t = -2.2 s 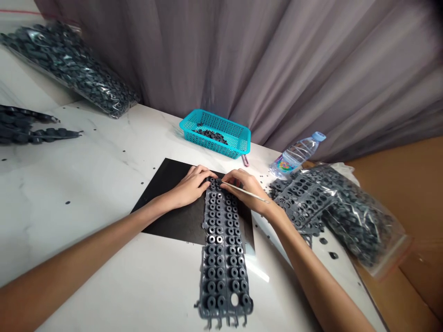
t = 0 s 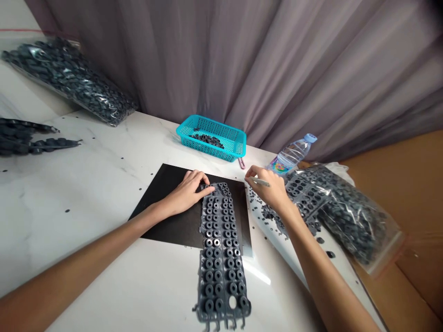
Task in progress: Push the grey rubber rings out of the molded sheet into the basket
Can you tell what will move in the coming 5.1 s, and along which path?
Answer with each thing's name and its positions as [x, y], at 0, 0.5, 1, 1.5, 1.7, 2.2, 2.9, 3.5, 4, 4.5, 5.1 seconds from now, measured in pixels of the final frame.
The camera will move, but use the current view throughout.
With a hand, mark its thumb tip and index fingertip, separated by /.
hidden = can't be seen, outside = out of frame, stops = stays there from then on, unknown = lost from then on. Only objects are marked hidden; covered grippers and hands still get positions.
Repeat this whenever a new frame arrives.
grey molded sheet of rubber rings: [221, 247] [219, 243] [213, 230] [209, 218] [206, 199] [206, 194] stops
white pen-shaped tool: [259, 181] [255, 183] [257, 216] [250, 216] [252, 215] [257, 218] [258, 236] [255, 239] [256, 240] [257, 250] [258, 247]
left hand: [212, 187]/[208, 186] [208, 179]/[206, 174] [204, 175]/[202, 174] [204, 171]/[209, 167] [208, 158]/[214, 155] [214, 213]/[218, 203] [215, 225]/[219, 219] [214, 225]/[214, 228] [213, 225]/[219, 227] [215, 225]/[213, 229] [214, 226]/[216, 227]
right hand: [250, 177]/[248, 176] [244, 175]/[247, 177] [243, 196]/[245, 200] [239, 196]/[241, 201] [239, 195]/[241, 199] [239, 200]/[236, 198] [232, 229]/[230, 227] [227, 230]/[227, 230] [228, 231]/[226, 231] [226, 231]/[226, 237] [226, 233]/[224, 235]

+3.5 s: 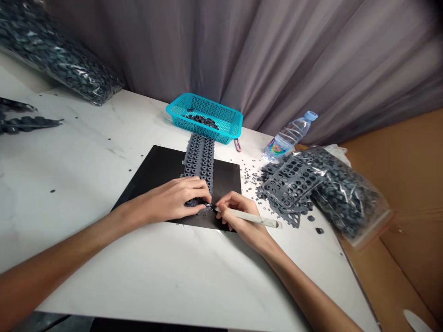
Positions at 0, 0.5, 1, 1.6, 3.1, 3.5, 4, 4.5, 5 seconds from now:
white pen-shaped tool: [247, 217] [248, 218] [248, 226] [249, 224] [250, 222] [254, 215] [253, 217] stops
small grey rubber ring: hidden hidden hidden [210, 206] [199, 174] [208, 189] [209, 195] [203, 179] [212, 114]
left hand: [206, 204]/[206, 207] [206, 205]/[212, 206] [207, 204]/[206, 208] [206, 205]/[209, 206] [204, 172]/[201, 175] [209, 186]/[214, 185] [211, 188]/[216, 191] [202, 178]/[205, 177] [212, 116]/[216, 114]
right hand: [220, 209]/[219, 209] [221, 210]/[218, 210] [218, 210]/[218, 216] [218, 211]/[216, 214] [220, 209]/[221, 215] [227, 203]/[226, 205] stops

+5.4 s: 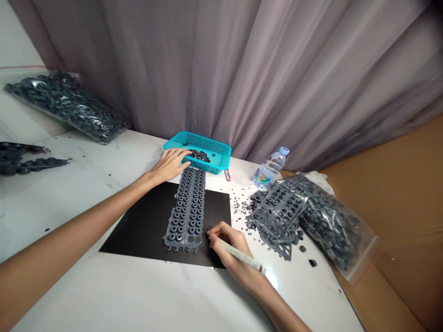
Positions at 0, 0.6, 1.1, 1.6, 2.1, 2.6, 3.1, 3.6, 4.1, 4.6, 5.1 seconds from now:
white pen-shaped tool: [238, 255] [239, 255] [234, 251] [235, 250] [234, 251] [231, 260] [235, 253] [230, 253] [231, 253] [229, 257] [233, 253]
left hand: [191, 162]/[192, 155] [196, 161]/[197, 156] [195, 234]/[202, 233] [195, 235]/[204, 232] [197, 235]/[204, 232] [191, 201]/[191, 203] [190, 231]/[199, 232] [193, 236]/[200, 233] [192, 236]/[199, 233] [196, 226]/[196, 234] [193, 230]/[200, 234]
right hand: [212, 235]/[211, 242] [213, 236]/[212, 241] [211, 238]/[209, 239] [210, 240]/[209, 239] [210, 238]/[208, 241] [208, 241]/[206, 245] [206, 239]/[205, 241] stops

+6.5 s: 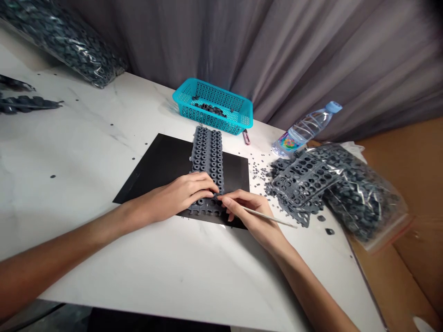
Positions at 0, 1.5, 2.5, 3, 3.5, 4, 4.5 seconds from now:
white pen-shaped tool: [259, 213] [257, 222] [259, 220] [259, 219] [253, 228] [266, 220] [261, 218]
left hand: [211, 191]/[219, 196] [208, 196]/[215, 204] [213, 191]/[220, 201] [213, 193]/[220, 201] [211, 197]/[218, 204] [211, 193]/[218, 201] [211, 193]/[220, 200]
right hand: [224, 200]/[220, 202] [223, 200]/[224, 206] [225, 203]/[226, 205] [226, 202]/[225, 203] [223, 207]/[226, 212] [227, 199]/[229, 199] [226, 201]/[226, 202]

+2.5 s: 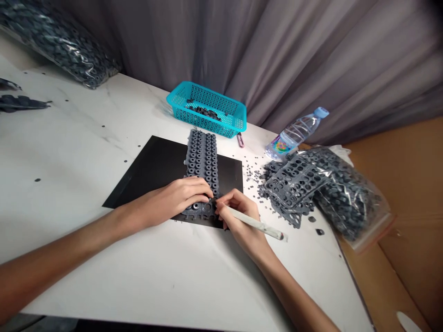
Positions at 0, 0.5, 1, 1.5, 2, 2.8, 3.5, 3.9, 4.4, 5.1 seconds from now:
white pen-shaped tool: [252, 222] [252, 221] [247, 231] [258, 223] [254, 220] [254, 222] [267, 221] [258, 218] [257, 218] [257, 224]
left hand: [207, 194]/[214, 203] [207, 196]/[214, 204] [204, 200]/[212, 207] [205, 195]/[212, 204] [205, 196]/[214, 202] [200, 199]/[213, 206] [212, 199]/[217, 206] [212, 203]/[216, 205] stops
right hand: [219, 206]/[220, 208] [220, 204]/[219, 206] [217, 209]/[220, 215] [220, 202]/[222, 202] [219, 204]/[220, 205] [219, 206]/[220, 210] [228, 202]/[229, 208] [223, 207]/[225, 210] [223, 209]/[223, 209] [221, 209]/[224, 215]

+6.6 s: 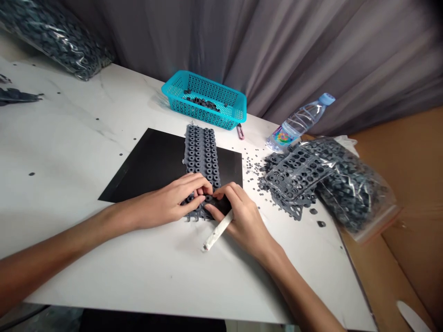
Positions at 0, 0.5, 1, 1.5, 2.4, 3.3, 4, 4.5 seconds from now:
white pen-shaped tool: [220, 229] [220, 224] [269, 183] [271, 185] [274, 181] [231, 202] [230, 205] [235, 205]
small grey rubber ring: hidden hidden hidden hidden hidden [219, 106] [218, 162] [221, 170]
left hand: [207, 196]/[211, 198] [206, 198]/[208, 196] [204, 198]/[208, 196] [205, 188]/[209, 185] [207, 190]/[209, 188] [222, 109]/[220, 105] [218, 162]/[223, 159] [220, 163]/[228, 169]
right hand: [211, 205]/[214, 199] [218, 198]/[219, 201] [268, 174]/[267, 177] [262, 171]/[261, 176] [269, 169]/[271, 174] [236, 182]/[235, 189] stops

